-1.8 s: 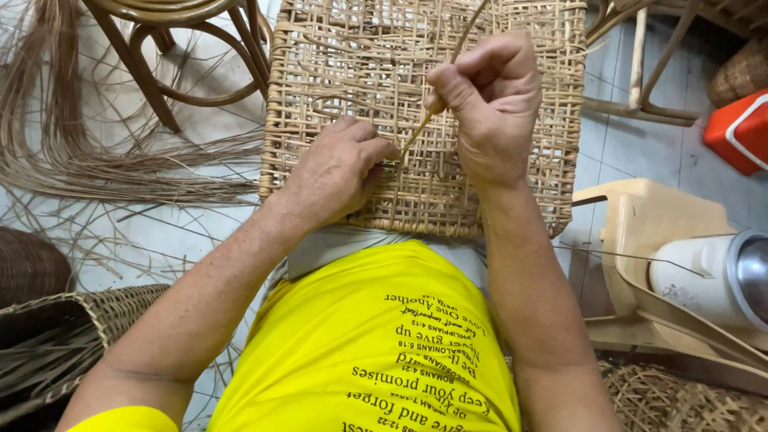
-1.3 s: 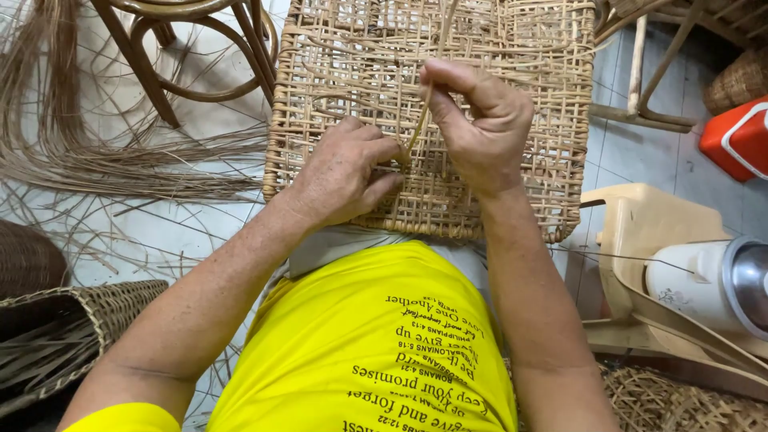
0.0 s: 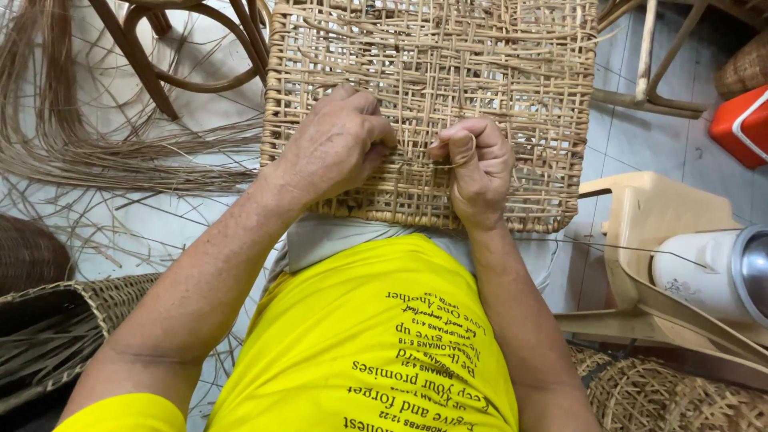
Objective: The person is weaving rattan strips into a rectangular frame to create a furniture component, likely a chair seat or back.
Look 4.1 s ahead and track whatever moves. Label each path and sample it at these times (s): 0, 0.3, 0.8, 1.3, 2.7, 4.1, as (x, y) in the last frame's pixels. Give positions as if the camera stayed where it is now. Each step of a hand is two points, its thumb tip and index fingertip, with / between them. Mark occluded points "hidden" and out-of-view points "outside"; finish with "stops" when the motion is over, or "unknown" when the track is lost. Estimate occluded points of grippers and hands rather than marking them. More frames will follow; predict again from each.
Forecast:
thin rattan strip: (462, 156) (474, 153) (451, 145) (466, 146) (446, 143) (403, 186)
right hand: (464, 131)/(446, 135) (481, 127)/(462, 127) (441, 132)/(433, 140) (468, 125)/(452, 131) (450, 136)/(450, 128) (415, 167)/(401, 162)

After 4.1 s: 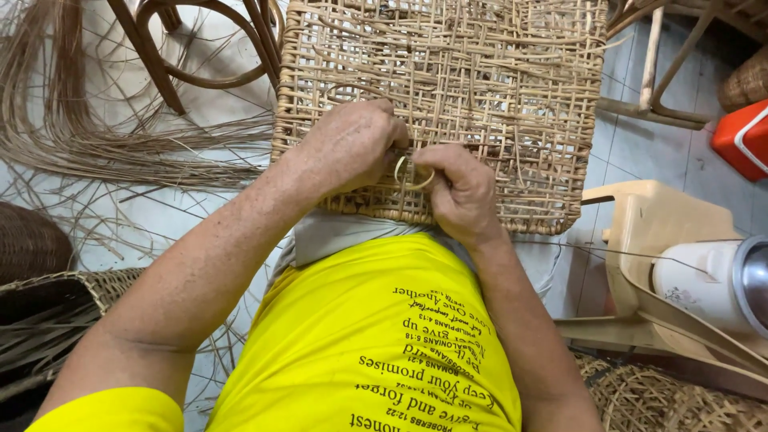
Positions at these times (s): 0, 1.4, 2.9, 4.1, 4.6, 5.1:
thin rattan strip: (410, 184) (390, 184) (393, 177) (415, 154) (415, 169) (422, 116)
left hand: (388, 152)/(396, 151) (393, 153)/(406, 141) (390, 149)/(394, 141) (417, 83)/(412, 89) (402, 173)/(412, 160) (409, 186)/(400, 181)
right hand: (422, 165)/(409, 160) (412, 185)/(401, 183) (414, 183)/(403, 180) (403, 177)/(435, 188) (422, 178)/(412, 170) (430, 114)/(422, 108)

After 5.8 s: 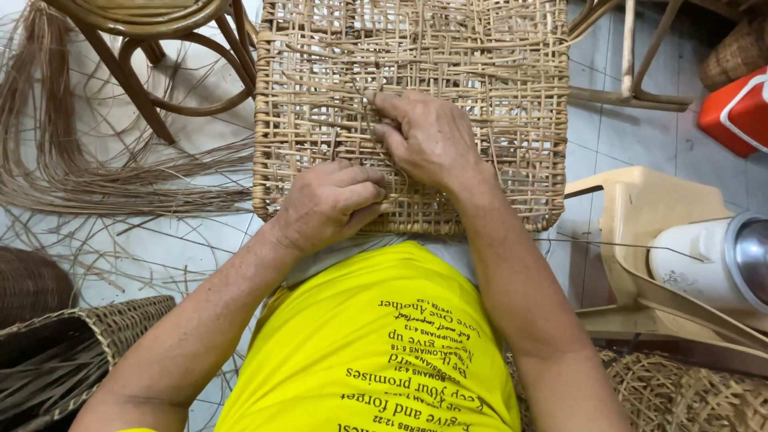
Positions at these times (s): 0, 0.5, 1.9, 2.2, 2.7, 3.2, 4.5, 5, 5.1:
rectangular woven rattan panel: (410, 104) (410, 104) (411, 106) (414, 108) (413, 104) (410, 101) (449, 124) stops
thin rattan strip: (376, 118) (366, 117) (387, 85) (381, 90) (386, 77) (420, 91) (474, 131) (478, 125) (479, 121)
left hand: (388, 201)/(378, 200) (391, 205)/(376, 199) (392, 228)/(390, 204) (390, 232)/(388, 209) (394, 222)/(388, 208) (374, 180)/(379, 171) (363, 78)/(311, 28) (403, 226)/(408, 201) (404, 223)/(403, 195)
right hand: (380, 120)/(371, 98) (360, 115)/(368, 124) (386, 88)/(393, 104) (380, 92)/(398, 108) (386, 79)/(401, 98) (425, 92)/(417, 95) (488, 138)/(480, 129) (494, 123)/(482, 118) (489, 118)/(478, 114)

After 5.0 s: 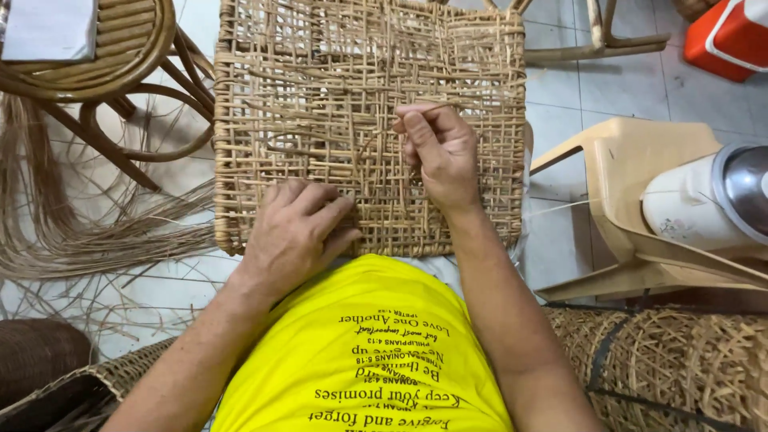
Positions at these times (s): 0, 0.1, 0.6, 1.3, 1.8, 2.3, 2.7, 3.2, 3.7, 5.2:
thin rattan strip: (398, 118) (398, 113) (400, 99) (393, 88) (378, 98) (383, 109) (382, 98) (363, 86) (382, 129) (390, 127)
left hand: (352, 232)/(349, 206) (352, 228)/(344, 201) (357, 226)/(349, 188) (366, 247)/(392, 205) (357, 253)/(382, 233) (345, 168)/(357, 157) (345, 160)/(351, 155) (343, 151)/(352, 142) (350, 130)/(342, 131) (346, 163)/(334, 160)
right hand: (412, 113)/(401, 109) (406, 108)/(396, 106) (410, 87)/(400, 95) (391, 79)/(392, 95) (374, 87)/(377, 102) (381, 94)/(388, 88) (382, 98)/(386, 90) (370, 72)/(356, 62) (384, 123)/(379, 107) (399, 117)/(396, 114)

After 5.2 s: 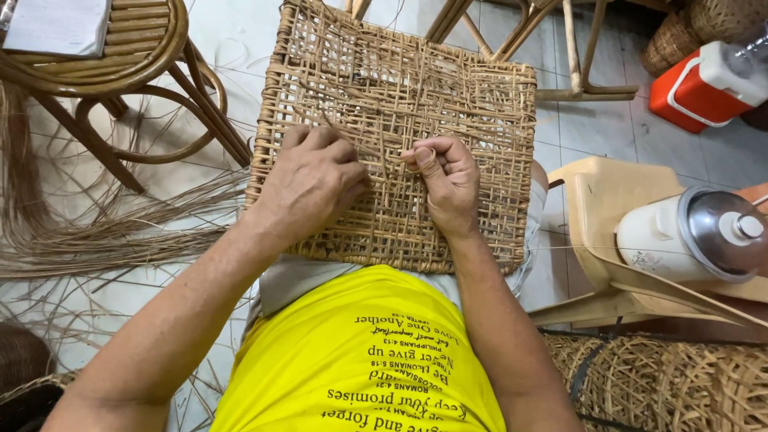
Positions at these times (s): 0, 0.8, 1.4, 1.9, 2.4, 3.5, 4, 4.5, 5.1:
thin rattan strip: (410, 155) (413, 157) (410, 149) (413, 157) (408, 158) (383, 202) (380, 203) (387, 202) (378, 204)
left hand: (365, 184)/(353, 181) (371, 187)/(380, 177) (366, 206)/(354, 198) (368, 186)/(358, 181) (367, 186)/(365, 176) (374, 175)/(363, 161) (363, 161)/(350, 157) (369, 177)/(365, 160) (371, 177)/(369, 158)
right hand: (420, 147)/(416, 143) (420, 150)/(420, 142) (419, 150)/(418, 145) (425, 155)/(428, 150) (416, 156)/(418, 151) (378, 200)/(378, 189) (379, 196)/(378, 193) (386, 204)/(384, 197) (379, 200)/(375, 195)

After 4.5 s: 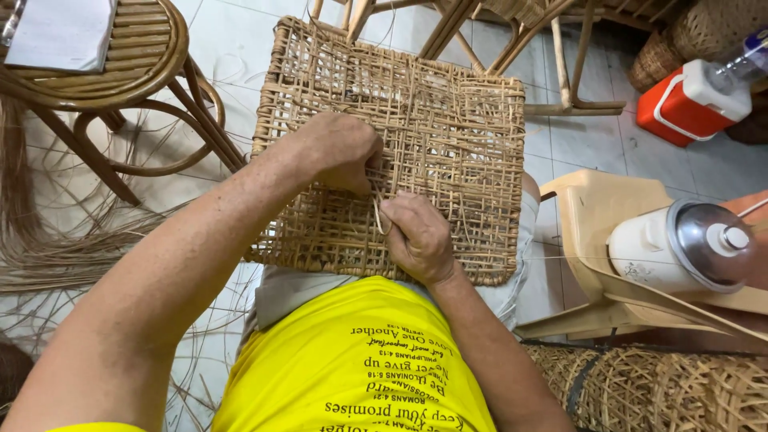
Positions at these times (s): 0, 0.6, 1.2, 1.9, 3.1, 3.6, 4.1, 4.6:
thin rattan strip: (379, 214) (370, 215) (358, 190) (385, 114) (386, 125) (386, 129) (394, 119) (394, 115)
left hand: (362, 190)/(358, 173) (364, 189)/(362, 171) (375, 133)/(365, 140) (384, 69)/(381, 80) (358, 201)/(353, 196) (349, 166)/(349, 161) (350, 164)/(347, 156) (343, 164)/(339, 165)
right hand: (378, 216)/(376, 209) (372, 212)/(367, 207) (370, 199)/(368, 188) (374, 145)/(374, 156) (384, 126)/(384, 134) (397, 123)/(388, 126) (396, 117)/(389, 119) (395, 105)/(390, 112)

